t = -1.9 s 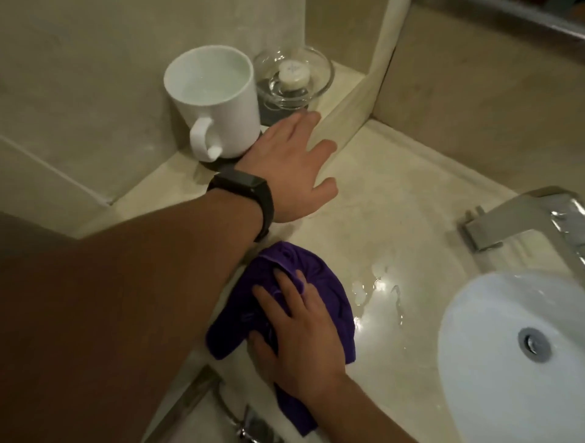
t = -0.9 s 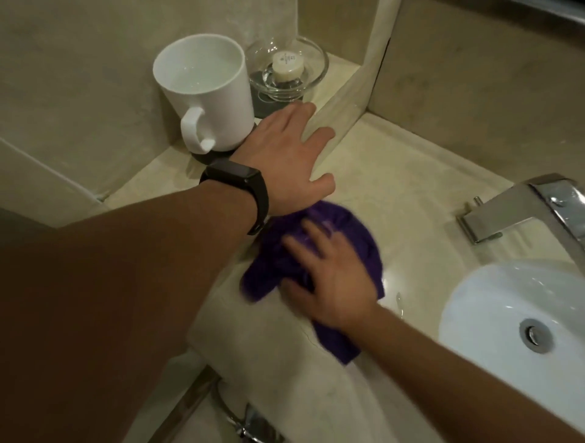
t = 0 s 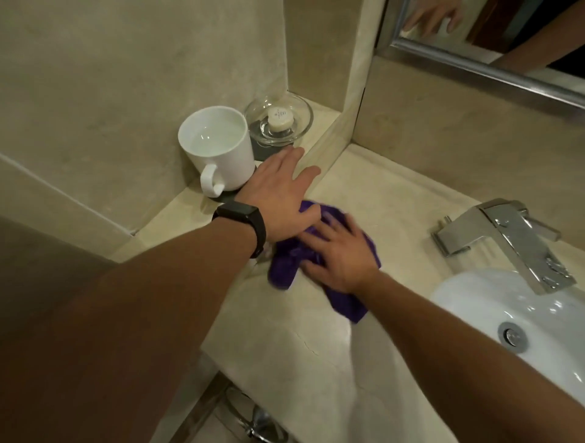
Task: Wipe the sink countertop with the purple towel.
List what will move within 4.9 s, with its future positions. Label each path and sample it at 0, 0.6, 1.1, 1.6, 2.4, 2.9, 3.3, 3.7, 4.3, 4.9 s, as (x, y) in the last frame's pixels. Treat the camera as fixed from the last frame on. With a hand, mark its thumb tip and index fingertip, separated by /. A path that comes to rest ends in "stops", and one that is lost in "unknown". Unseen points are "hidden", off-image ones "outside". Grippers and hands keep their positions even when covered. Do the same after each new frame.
purple towel: (324, 256) (372, 198) (347, 211) (311, 268) (355, 197) (275, 326) (352, 202) (362, 213) (283, 351) (369, 221)
right hand: (303, 264)/(297, 232) (380, 177)/(380, 156) (316, 220)/(318, 185) (302, 282)/(287, 256) (338, 200)/(332, 177) (272, 354)/(252, 330) (346, 209)/(338, 186) (351, 218)/(345, 196) (271, 364)/(260, 332) (352, 221)/(353, 197)

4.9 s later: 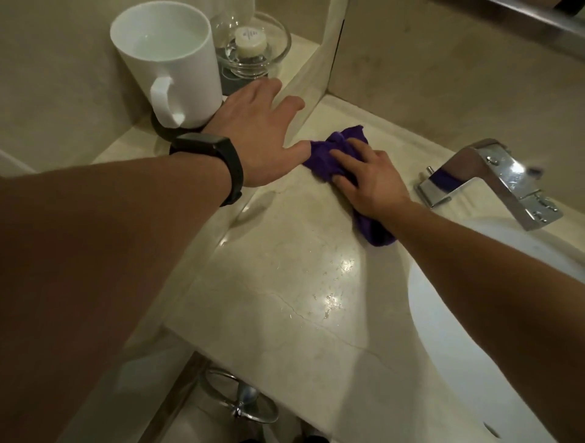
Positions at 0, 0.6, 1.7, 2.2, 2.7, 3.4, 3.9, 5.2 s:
purple towel: (352, 175) (298, 322) (287, 231) (355, 249) (241, 338) (332, 170) (269, 288) (300, 250)
left hand: (305, 140)/(299, 97) (306, 142)/(298, 100) (306, 136)/(298, 96) (307, 140)/(299, 99) (307, 139)/(298, 99) (307, 138)/(301, 95) (303, 147)/(298, 101) (275, 216)/(273, 164)
right hand: (334, 175)/(333, 149) (279, 333)/(268, 302) (265, 214)/(277, 186) (338, 234)/(355, 211) (224, 357)/(209, 326) (312, 168)/(313, 141) (249, 298)/(241, 265) (272, 240)/(273, 209)

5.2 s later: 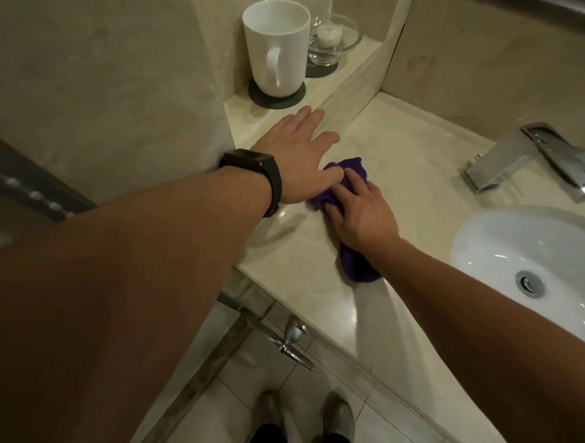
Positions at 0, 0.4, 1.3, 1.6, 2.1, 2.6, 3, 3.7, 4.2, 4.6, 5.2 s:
purple towel: (349, 215) (304, 283) (344, 263) (316, 309) (435, 140) (365, 193) (352, 202) (325, 267) (386, 328) (275, 261) (333, 299)
left hand: (339, 166)/(339, 128) (339, 171)/(338, 133) (339, 171)/(339, 135) (338, 168)/(338, 134) (341, 168)/(339, 133) (340, 170)/(340, 133) (341, 171)/(340, 134) (330, 173)/(331, 135) (331, 175)/(331, 136) (333, 172)/(334, 133) (331, 171)/(328, 132)
right hand: (327, 202)/(328, 179) (287, 293)/(278, 260) (325, 262)/(326, 232) (297, 315)/(290, 281) (459, 135)/(464, 116) (363, 188)/(385, 171) (341, 197)/(356, 172) (331, 269)/(340, 238) (388, 340)/(404, 306) (255, 267)/(274, 239) (336, 303)/(348, 275)

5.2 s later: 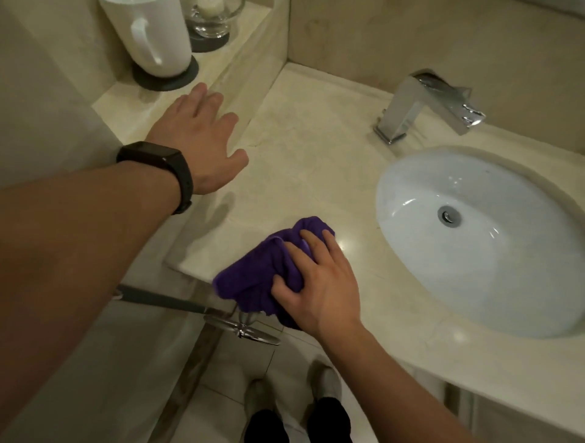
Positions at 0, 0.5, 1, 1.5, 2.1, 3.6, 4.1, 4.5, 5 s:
purple towel: (274, 271) (398, 313) (329, 248) (326, 173) (325, 110) (350, 92) (386, 97) (390, 89) (400, 96)
left hand: (241, 146)/(231, 107) (346, 196)/(340, 155) (337, 196)/(331, 160) (308, 156)/(305, 131) (308, 85)/(301, 62) (347, 106)/(345, 82) (376, 91)/(392, 86) (380, 101)/(397, 78) (384, 88)/(393, 74)
right hand: (277, 274)/(286, 245) (405, 322)/(414, 289) (331, 252)/(340, 226) (312, 169)/(322, 159) (320, 101)/(325, 99) (368, 93)/(347, 76) (408, 87)/(401, 93) (406, 77)/(416, 72) (412, 92)/(410, 91)

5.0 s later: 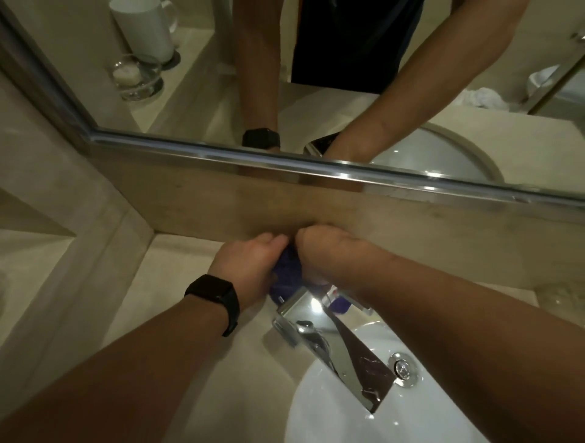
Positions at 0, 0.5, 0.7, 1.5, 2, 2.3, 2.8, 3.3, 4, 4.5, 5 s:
purple towel: (297, 277) (357, 293) (352, 293) (353, 295) (466, 312) (497, 315) (436, 302) (487, 314) (414, 315) (395, 340) (366, 323)
left hand: (276, 268)/(284, 245) (312, 266)/(324, 256) (309, 273)/(319, 259) (366, 249)/(359, 260) (447, 308)/(440, 289) (434, 323)/(427, 299) (428, 341)/(424, 283) (419, 338)/(419, 277) (418, 379)/(405, 321) (397, 405)/(395, 341) (350, 438)/(345, 371)
right hand: (309, 274)/(309, 265) (355, 272)/(348, 271) (342, 283)/(338, 262) (344, 311)/(338, 268) (481, 327)/(453, 285) (500, 335)/(487, 289) (405, 328)/(405, 283) (475, 335)/(484, 296) (401, 346)/(396, 309) (392, 369)/(395, 327) (364, 356)/(346, 317)

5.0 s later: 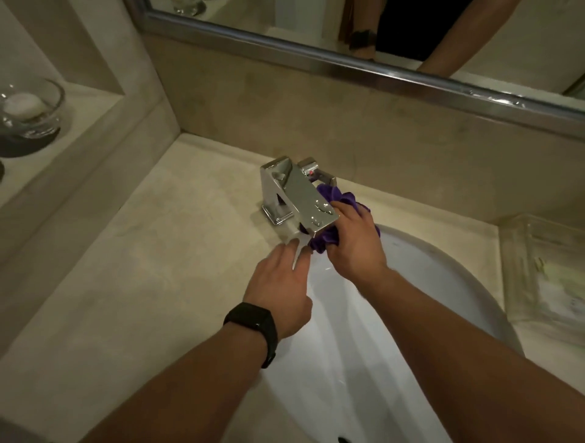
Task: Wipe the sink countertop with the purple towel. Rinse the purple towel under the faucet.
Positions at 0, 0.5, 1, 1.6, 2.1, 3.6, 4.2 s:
purple towel: (336, 217) (319, 232) (290, 241) (347, 226) (317, 271) (329, 300) (320, 303)
left hand: (303, 287)/(309, 240) (309, 288)/(302, 239) (296, 293)/(286, 246) (318, 289)/(315, 237) (318, 294)/(308, 244) (328, 300)/(317, 255) (333, 341)/(313, 266)
right hand: (331, 243)/(322, 211) (317, 252)/(302, 222) (300, 265)/(280, 232) (362, 254)/(345, 217) (328, 297)/(307, 262) (335, 175)/(328, 171) (323, 341)/(320, 268)

